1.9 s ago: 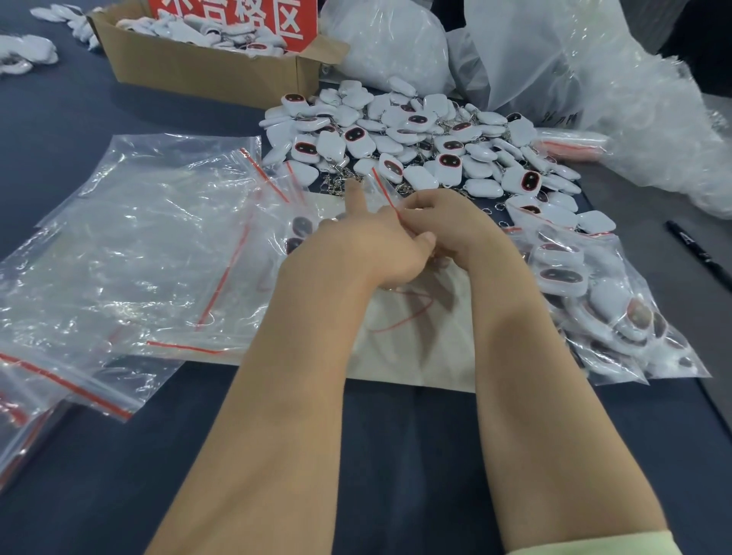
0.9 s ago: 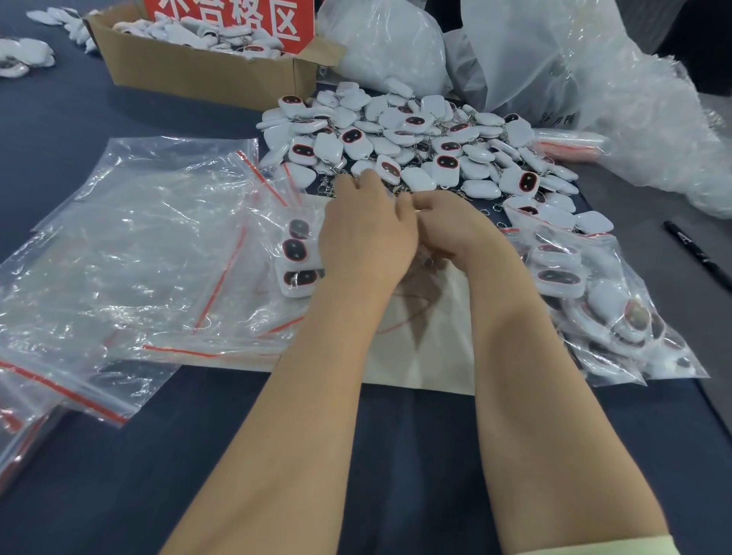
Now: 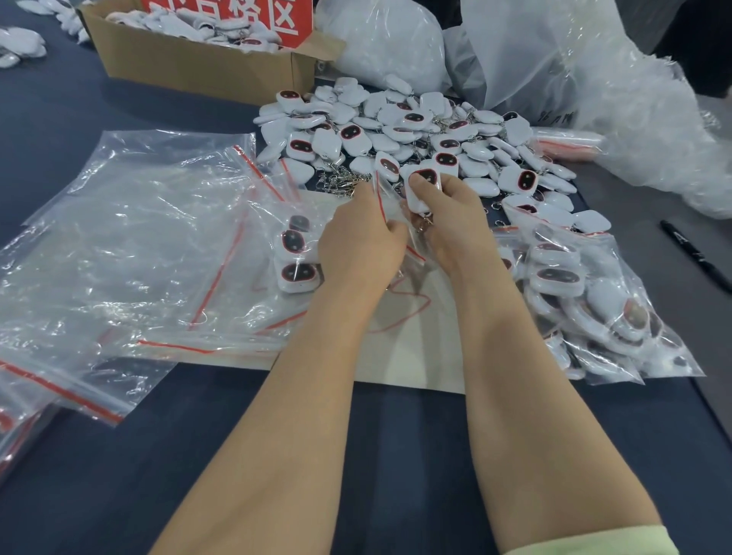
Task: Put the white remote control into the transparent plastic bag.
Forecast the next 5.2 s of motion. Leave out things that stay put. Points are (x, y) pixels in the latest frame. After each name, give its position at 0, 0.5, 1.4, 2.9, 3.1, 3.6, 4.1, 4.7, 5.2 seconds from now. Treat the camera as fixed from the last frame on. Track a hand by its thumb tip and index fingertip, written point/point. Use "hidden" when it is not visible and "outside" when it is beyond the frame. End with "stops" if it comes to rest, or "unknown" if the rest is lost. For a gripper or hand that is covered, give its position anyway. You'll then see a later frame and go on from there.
white remote control fob: (423, 190) (423, 188) (382, 179) hidden hidden hidden hidden hidden hidden
white remote control fob: hidden hidden hidden (421, 172) (427, 169) (437, 173) (428, 183) (427, 184) (398, 159)
left hand: (393, 215)/(374, 189) (390, 216)/(373, 193) (377, 191)/(369, 185) (391, 194)/(390, 190) (390, 191)/(391, 192) (389, 193)/(389, 187) (390, 194)/(390, 188) (394, 195)/(391, 189) (389, 186)/(386, 179)
right hand: (408, 180)/(409, 187) (426, 178)/(413, 179) (376, 185)/(389, 180) (400, 197)/(414, 184) (400, 186)/(424, 172) (433, 177)/(433, 177) (419, 174)/(414, 174) (414, 192)/(406, 178) (390, 159)/(413, 161)

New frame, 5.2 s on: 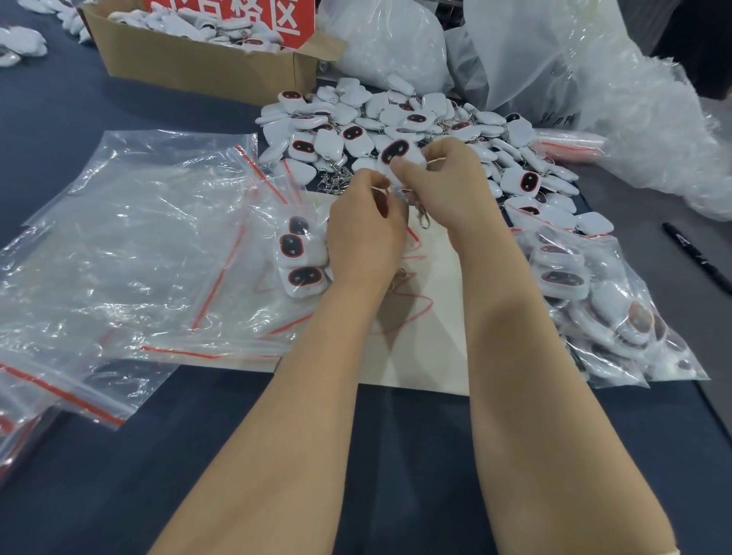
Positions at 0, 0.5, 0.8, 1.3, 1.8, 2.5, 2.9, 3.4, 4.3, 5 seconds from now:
white remote control fob: (389, 167) (389, 167) (389, 167) (389, 167) (393, 159) (434, 183) (432, 178) (426, 180) (431, 150) hidden
left hand: (392, 187)/(389, 180) (394, 169)/(394, 156) (392, 180)/(394, 173) (390, 179)/(394, 175) (391, 181)/(396, 176) (392, 181)/(395, 175) (393, 180)/(395, 176) (393, 180)/(395, 177) (393, 177)/(400, 175) (406, 169)/(410, 158)
right hand: (393, 160)/(416, 162) (390, 196)/(371, 195) (428, 185)/(401, 176) (381, 184)/(383, 175) (382, 188)/(395, 170) (440, 169)/(430, 175) (450, 170)/(415, 176) (412, 171)/(409, 173) (423, 153)/(421, 151) (393, 215)/(381, 220)

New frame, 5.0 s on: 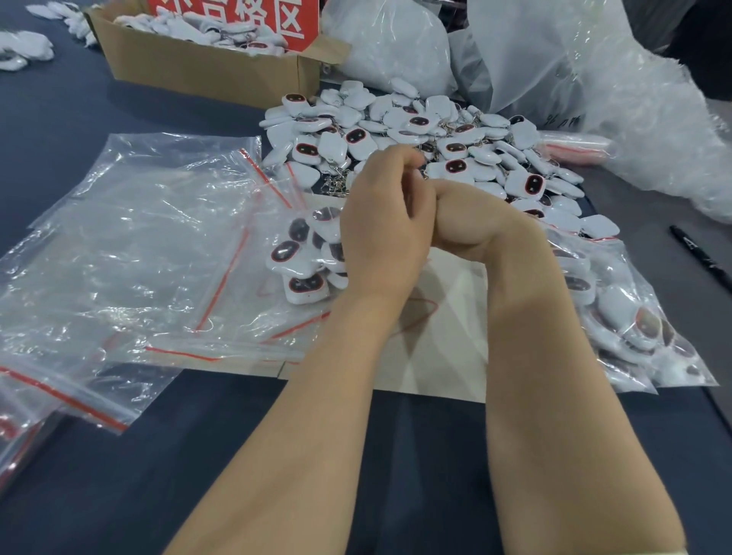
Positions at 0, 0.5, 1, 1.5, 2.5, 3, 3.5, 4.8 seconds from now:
white remote control fob: (457, 170) (457, 170) (457, 171) (430, 202) (435, 183) (436, 184) (429, 165) hidden
left hand: (410, 172)/(415, 161) (415, 206)/(419, 200) (414, 203)/(420, 202) (416, 205)/(419, 198) (412, 197)/(417, 196) (411, 198)/(417, 196) (396, 180)/(404, 172) (413, 187)/(421, 181)
right hand: (397, 219)/(385, 223) (429, 201)/(430, 191) (430, 190)/(460, 184) (434, 204)/(421, 189) (418, 179)/(424, 180) (436, 183)/(423, 181) (428, 160)/(440, 159) (437, 198)/(465, 194)

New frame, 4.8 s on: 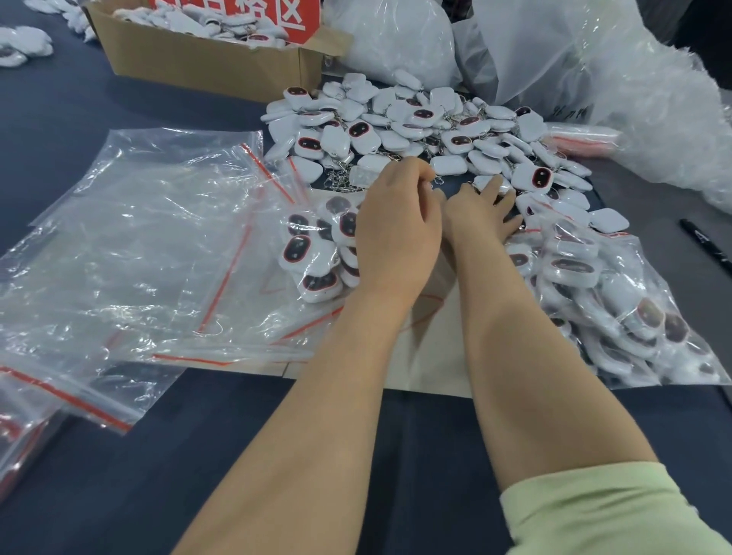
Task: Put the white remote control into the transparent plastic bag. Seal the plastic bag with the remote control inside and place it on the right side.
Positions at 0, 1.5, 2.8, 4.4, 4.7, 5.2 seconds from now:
clear zip bag of white remotes: (341, 239) (342, 239) (338, 232) (422, 205) (410, 215) (424, 208)
white remote control fob: (492, 184) (453, 171) hidden hidden hidden hidden
left hand: (419, 181)/(426, 174) (418, 179)/(425, 178) (391, 143)/(402, 133) (428, 141)/(402, 190) (392, 155)/(405, 172) (386, 133)/(413, 161)
right hand: (442, 192)/(471, 189) (435, 171)/(438, 169) (406, 180)/(414, 179) (525, 104)/(480, 135) (416, 128)/(399, 157) (482, 53)/(514, 118)

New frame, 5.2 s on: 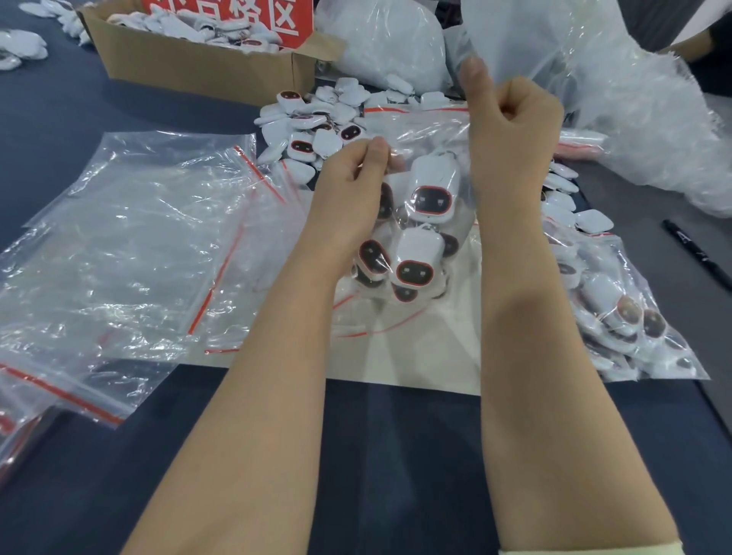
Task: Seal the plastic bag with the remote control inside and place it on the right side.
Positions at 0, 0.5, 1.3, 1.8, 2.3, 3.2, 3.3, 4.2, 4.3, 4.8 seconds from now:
clear zip bag of white remotes: (412, 208) (397, 216) (396, 219) (396, 219) (395, 225) (385, 226) (383, 228) (380, 235) (380, 236) (387, 232)
left hand: (374, 136)/(400, 164) (365, 122)/(381, 134) (359, 125)/(372, 137) (357, 126)/(371, 138) (372, 138)/(380, 146) (339, 140)/(355, 153) (364, 142)/(363, 157) (330, 171)/(346, 181) (324, 171)/(348, 177) (324, 148)/(354, 158)
right hand: (465, 60)/(496, 122) (393, 97)/(387, 114) (380, 123)/(382, 142) (379, 126)/(378, 146) (380, 138)/(390, 154) (396, 154)/(391, 172) (390, 155)/(388, 168) (393, 164)/(394, 171) (398, 162)/(396, 170) (383, 185)/(382, 192)

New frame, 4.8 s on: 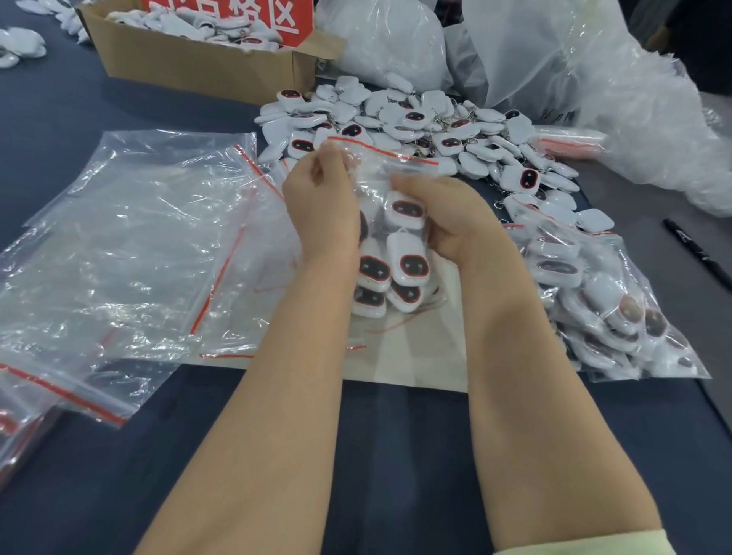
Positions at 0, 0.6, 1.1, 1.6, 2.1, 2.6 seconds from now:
clear zip bag of white remotes: (389, 231) (523, 192) (512, 188) stops
empty clear zip bag: (268, 303) (268, 303) (335, 282) (341, 271) (379, 197) (383, 128)
left hand: (326, 147)/(356, 158) (336, 156)/(354, 150) (283, 148)/(293, 140) (284, 148)/(298, 137) (375, 161)/(377, 157) (344, 138)/(360, 90)
right hand: (384, 184)/(383, 191) (484, 181)/(473, 178) (312, 235)/(344, 231) (330, 240)/(327, 232) (391, 168)/(395, 174) (414, 157)/(400, 167)

